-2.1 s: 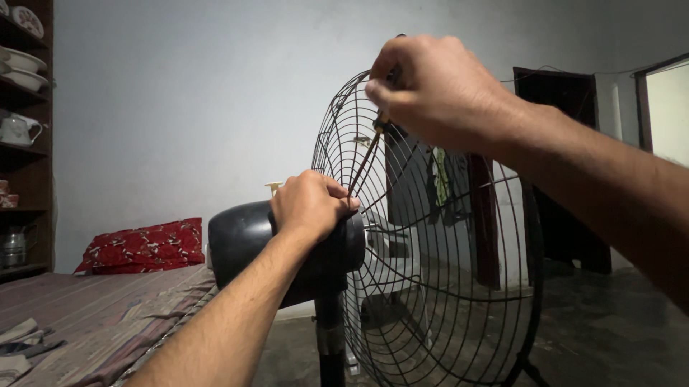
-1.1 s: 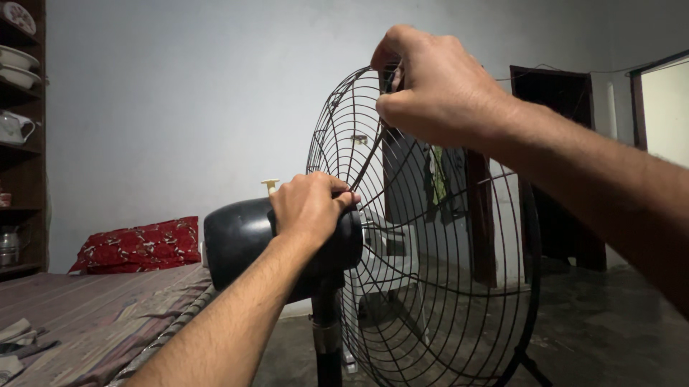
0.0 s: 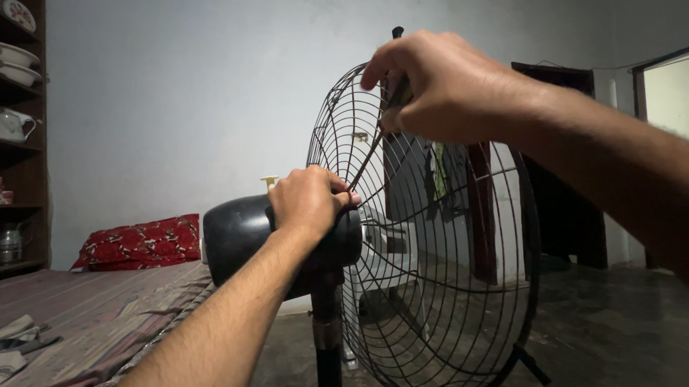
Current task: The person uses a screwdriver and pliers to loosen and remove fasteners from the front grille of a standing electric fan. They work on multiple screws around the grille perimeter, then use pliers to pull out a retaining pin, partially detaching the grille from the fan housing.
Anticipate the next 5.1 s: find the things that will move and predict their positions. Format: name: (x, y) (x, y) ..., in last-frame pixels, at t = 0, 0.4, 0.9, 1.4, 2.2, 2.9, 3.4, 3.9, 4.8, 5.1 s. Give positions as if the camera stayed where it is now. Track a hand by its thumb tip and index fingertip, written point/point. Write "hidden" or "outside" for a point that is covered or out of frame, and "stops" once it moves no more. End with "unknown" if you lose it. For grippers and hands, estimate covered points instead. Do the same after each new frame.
screwdriver with black and yellow handle: (385, 125) (390, 143) (376, 184) (353, 176) outside outside outside outside outside hidden
left hand: (359, 199)/(344, 192) (358, 200)/(346, 191) (307, 153)/(308, 141) (271, 223)/(265, 206) outside outside outside outside outside outside
right hand: (388, 117)/(379, 80) (394, 131)/(392, 121) (394, 212)/(393, 212) (342, 196)/(354, 180) outside outside outside outside outside outside

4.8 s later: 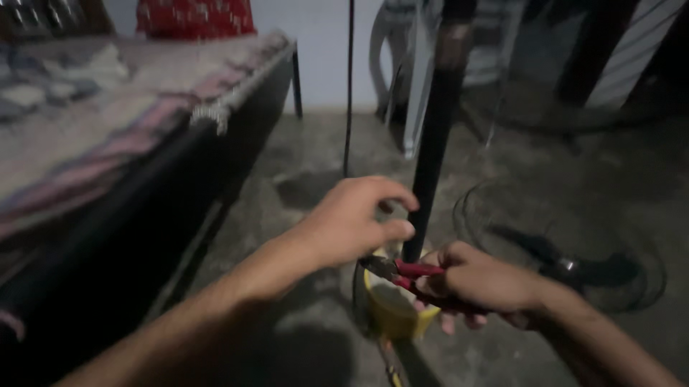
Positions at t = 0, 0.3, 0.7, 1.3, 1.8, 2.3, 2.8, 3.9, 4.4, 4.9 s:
red-handled pliers: (415, 277) (497, 183) outside outside outside outside outside outside outside outside
black standing fan with wire grille: (444, 97) (444, 97) (444, 97) (444, 97) outside outside outside outside outside outside
left hand: (407, 231)/(410, 203) (476, 187)/(474, 173) outside outside outside outside outside outside outside outside
right hand: (420, 280)/(416, 288) (501, 195)/(492, 200) outside unknown

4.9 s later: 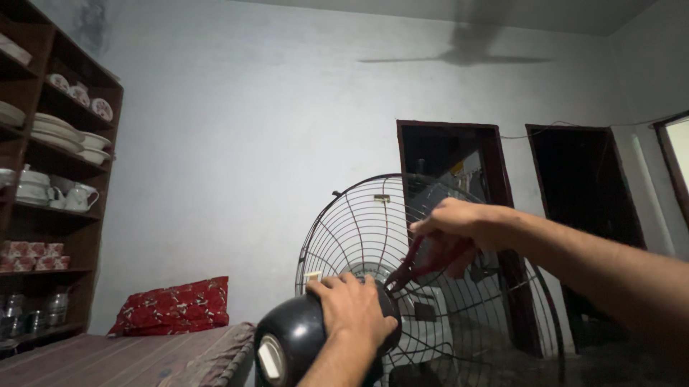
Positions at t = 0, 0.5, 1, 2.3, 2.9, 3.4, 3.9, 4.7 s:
right hand: (416, 228)/(427, 252) (413, 222)/(420, 251) (413, 220)/(428, 242) (409, 232)/(428, 248) (409, 246)/(427, 256) (409, 246)/(422, 256) (424, 223)/(443, 249) (422, 225)/(442, 242)

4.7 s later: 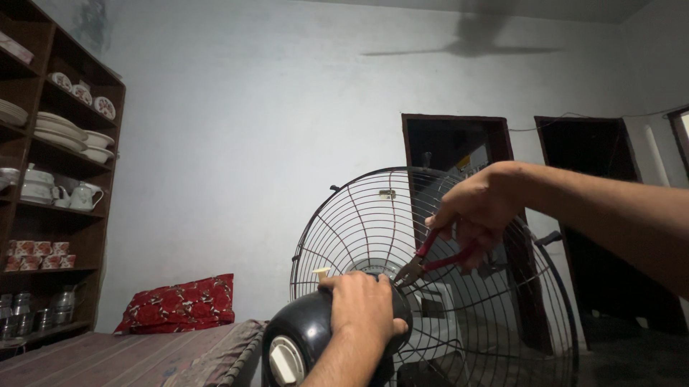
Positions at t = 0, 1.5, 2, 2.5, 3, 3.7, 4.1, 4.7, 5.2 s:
right hand: (432, 221)/(452, 238) (433, 221)/(456, 241) (439, 221)/(455, 248) (425, 221)/(451, 240) (427, 219)/(452, 240) (433, 225)/(450, 249) (433, 224)/(450, 244) (430, 235)/(439, 240) (434, 244)/(442, 253)

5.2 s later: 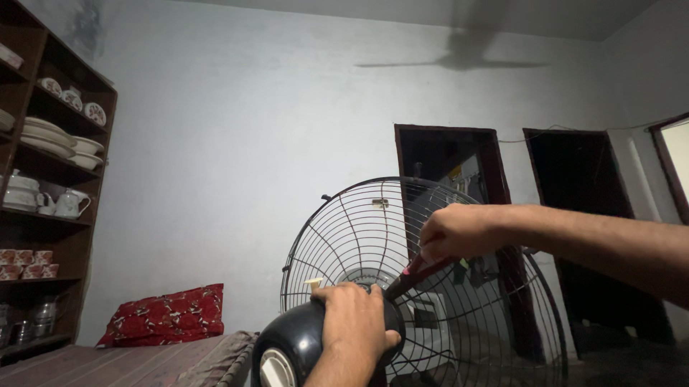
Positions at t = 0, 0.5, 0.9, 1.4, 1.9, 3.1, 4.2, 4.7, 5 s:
left hand: (398, 344)/(372, 286) (394, 340)/(370, 284) (398, 339)/(371, 281) (394, 306)/(379, 287) (404, 296)/(387, 286) (393, 301)/(385, 274) (374, 296)/(371, 284) (380, 299)/(380, 283) (377, 295)/(382, 284)
right hand: (425, 254)/(434, 263) (440, 276)/(406, 277) (439, 272)/(422, 263) (427, 235)/(450, 253) (419, 241)/(435, 235) (443, 270)/(441, 279) (443, 266)/(441, 270) (434, 278)/(436, 276) (429, 266)/(416, 244)

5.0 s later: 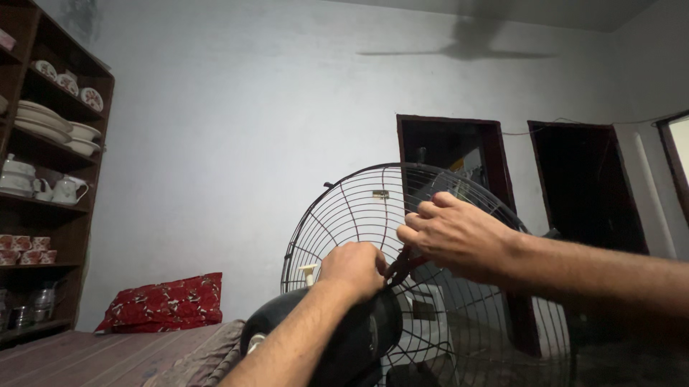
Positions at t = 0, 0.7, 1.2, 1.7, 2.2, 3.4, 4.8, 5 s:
left hand: (378, 283)/(383, 272) (388, 302)/(361, 277) (389, 304)/(364, 274) (388, 303)/(367, 277) (384, 303)/(365, 278) (391, 303)/(365, 272) (390, 303)/(366, 274) (389, 304)/(364, 278)
right hand: (430, 255)/(418, 233) (439, 252)/(404, 233) (428, 265)/(419, 240) (435, 255)/(428, 236) (425, 254)/(429, 241) (429, 260)/(426, 235) (439, 261)/(438, 245) (440, 256)/(438, 247)

